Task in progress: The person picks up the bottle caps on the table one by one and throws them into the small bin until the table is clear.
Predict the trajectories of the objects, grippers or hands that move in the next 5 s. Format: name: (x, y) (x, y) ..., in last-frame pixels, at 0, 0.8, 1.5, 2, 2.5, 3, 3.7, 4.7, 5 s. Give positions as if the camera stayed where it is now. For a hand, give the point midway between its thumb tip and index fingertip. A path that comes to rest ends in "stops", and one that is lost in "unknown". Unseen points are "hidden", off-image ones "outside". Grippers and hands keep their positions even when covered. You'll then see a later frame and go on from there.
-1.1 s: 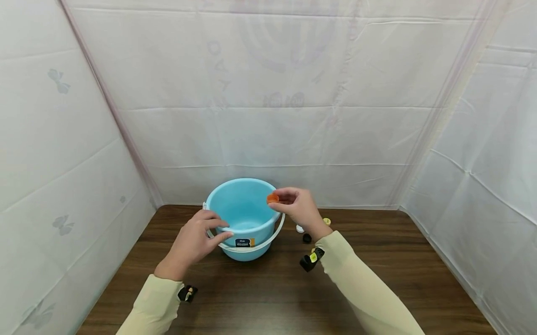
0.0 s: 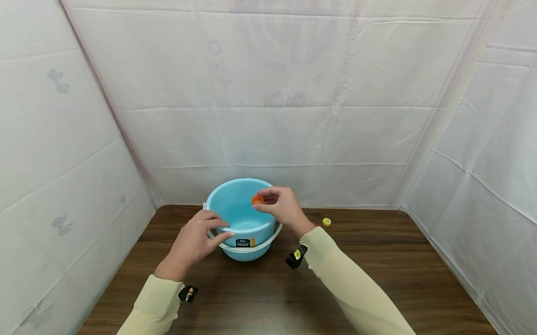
right hand: (248, 202) (248, 202) (252, 199) (261, 197) (272, 198) (284, 203) (297, 215) (305, 233) (304, 239)

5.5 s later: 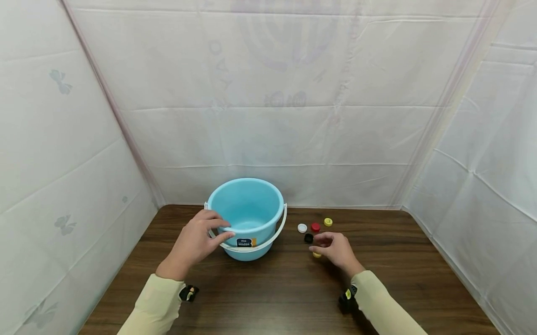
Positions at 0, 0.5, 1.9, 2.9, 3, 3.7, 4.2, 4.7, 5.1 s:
gold bottle cap: (316, 255) hidden (317, 253) (316, 253) (316, 253) (317, 252) (316, 249) (315, 246) (314, 244)
right hand: (305, 245) (307, 250) (309, 254) (310, 255) (310, 254) (309, 253) (309, 250) (307, 247) (307, 245)

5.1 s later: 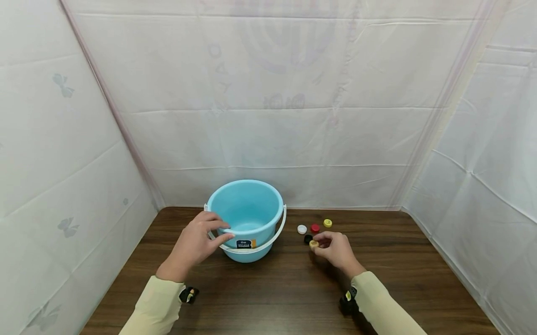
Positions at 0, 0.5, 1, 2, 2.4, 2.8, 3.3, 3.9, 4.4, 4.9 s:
gold bottle cap: (314, 245) (313, 242) (312, 238) (308, 224) (304, 221) (300, 217) (291, 213) (281, 204) (268, 201) (262, 200)
right hand: (306, 246) (305, 243) (304, 240) (300, 227) (296, 223) (292, 219) (282, 215) (272, 206) (260, 203) (253, 202)

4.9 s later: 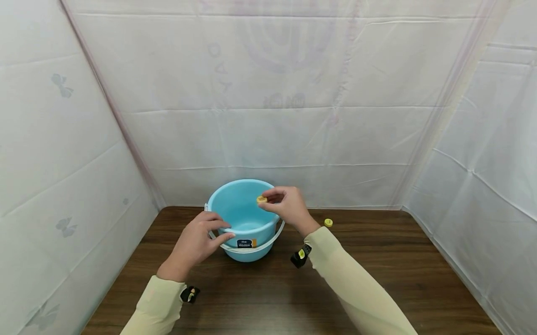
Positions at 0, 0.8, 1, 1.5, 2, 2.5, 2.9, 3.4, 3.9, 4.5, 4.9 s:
gold bottle cap: (262, 200) (260, 222) hidden hidden hidden hidden hidden hidden hidden hidden hidden
right hand: (253, 202) (252, 200) (254, 199) (262, 199) (272, 199) (282, 203) (289, 206) (298, 211) (306, 217) (310, 225) (313, 229)

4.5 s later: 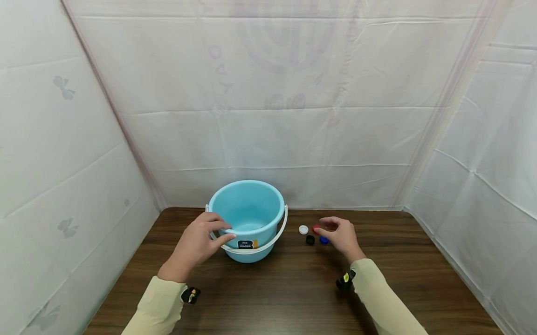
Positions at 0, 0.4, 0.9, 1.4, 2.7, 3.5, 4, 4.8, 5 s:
right hand: (311, 225) (314, 229) (316, 234) (317, 237) (316, 239) (316, 240) (315, 240) (313, 237) (312, 237)

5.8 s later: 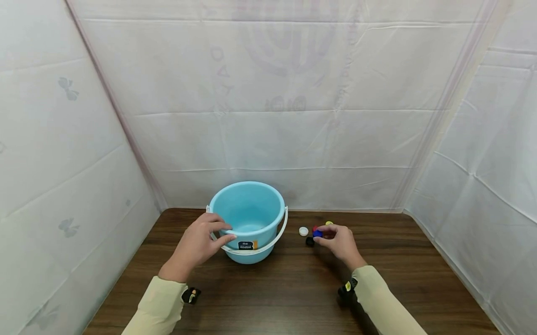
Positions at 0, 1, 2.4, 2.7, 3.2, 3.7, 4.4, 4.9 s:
blue bottle cap: (317, 234) (312, 234) (301, 226) (298, 222) (293, 213) (287, 208) (277, 202) (272, 202)
right hand: (309, 236) (303, 237) (291, 229) (288, 224) (283, 216) (278, 211) (267, 204) (262, 203)

